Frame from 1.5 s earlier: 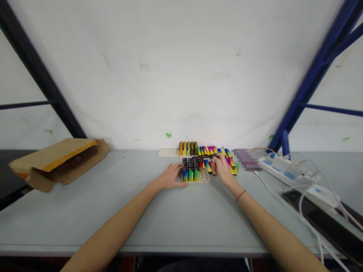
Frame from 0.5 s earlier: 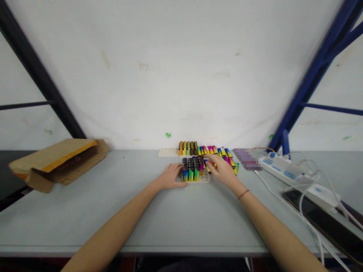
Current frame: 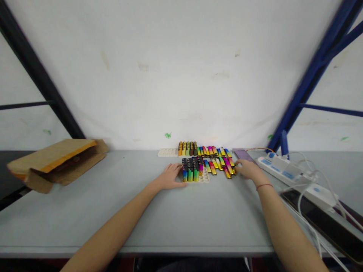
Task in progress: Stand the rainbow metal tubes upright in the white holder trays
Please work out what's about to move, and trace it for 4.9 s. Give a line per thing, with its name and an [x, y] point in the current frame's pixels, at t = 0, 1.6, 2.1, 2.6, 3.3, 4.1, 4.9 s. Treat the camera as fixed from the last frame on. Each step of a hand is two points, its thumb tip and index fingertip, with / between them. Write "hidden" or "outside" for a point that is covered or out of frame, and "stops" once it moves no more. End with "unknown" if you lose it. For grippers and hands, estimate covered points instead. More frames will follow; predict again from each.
green rainbow tube: [237, 168] [217, 165] [220, 164] [213, 166] [202, 170] stops
right hand: [237, 167]/[236, 166] [213, 161]/[210, 164] [220, 156]/[215, 162] unknown

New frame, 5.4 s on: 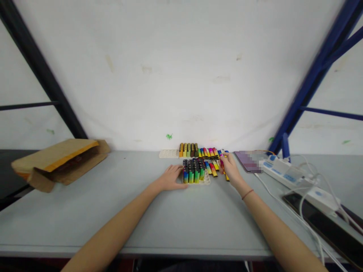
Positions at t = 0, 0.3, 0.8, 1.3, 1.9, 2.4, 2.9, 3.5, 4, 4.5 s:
magenta rainbow tube: [222, 166] [216, 166] [220, 166] [221, 166] [221, 167] [216, 165] [205, 174] [203, 176] stops
pink rainbow tube: [226, 175] hidden hidden hidden hidden hidden hidden hidden [227, 173] [234, 166]
right hand: [219, 155]/[221, 157] [214, 156]/[217, 162] [222, 154]/[220, 168] unknown

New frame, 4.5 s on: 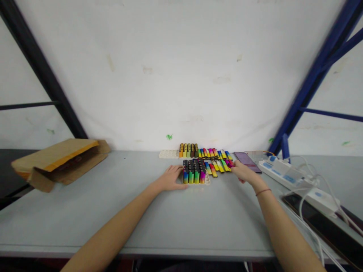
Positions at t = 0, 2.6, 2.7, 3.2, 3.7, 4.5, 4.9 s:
white holder tray with rainbow tubes: [196, 177] [196, 177] [196, 177] [196, 177] [196, 177] [179, 176] [181, 175]
magenta rainbow tube: [202, 177] [202, 177] [202, 177] [202, 177] [202, 177] [184, 175] [185, 175]
pink rainbow tube: [234, 166] [215, 166] [214, 165] [205, 165] [205, 166] [190, 166] [190, 165]
blue rainbow tube: [208, 168] [208, 168] [208, 168] hidden hidden [196, 162] [198, 165]
left hand: [187, 188]/[185, 170] [187, 188]/[185, 170] [187, 188]/[185, 170] [186, 188]/[186, 170] [185, 188]/[186, 170] [168, 186]/[168, 166] [170, 185]/[169, 166]
right hand: [228, 168]/[232, 167] [215, 158]/[215, 161] [213, 159]/[213, 160] [208, 164]/[205, 160] [210, 164]/[203, 158] [195, 174]/[194, 171] [198, 174]/[197, 170]

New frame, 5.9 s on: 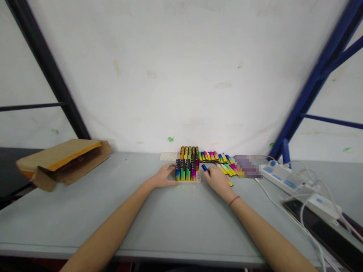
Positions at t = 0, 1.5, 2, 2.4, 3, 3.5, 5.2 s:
blue rainbow tube: [205, 169] [217, 169] [220, 169] [220, 170] [219, 168] [202, 171] [201, 170]
magenta rainbow tube: [213, 183] [213, 183] [213, 183] [213, 183] [213, 183] [213, 183] [211, 173]
right hand: [207, 172]/[207, 175] [218, 160]/[215, 170] [221, 162]/[217, 169] [221, 164]/[218, 171] [218, 161]/[217, 168] [205, 166]/[206, 164] [210, 164]/[208, 172]

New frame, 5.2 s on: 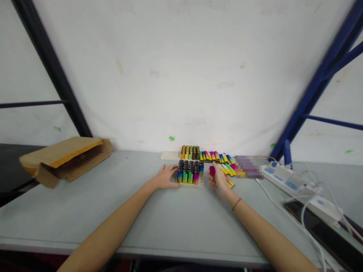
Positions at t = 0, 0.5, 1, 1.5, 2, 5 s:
magenta rainbow tube: [212, 172] [213, 174] [213, 174] [213, 174] [207, 170] [201, 173]

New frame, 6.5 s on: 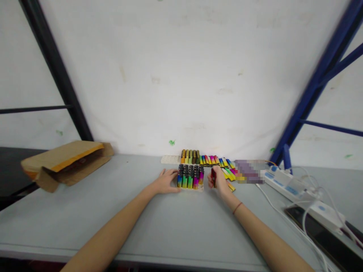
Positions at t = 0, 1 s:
red rainbow tube: [213, 176] [202, 181]

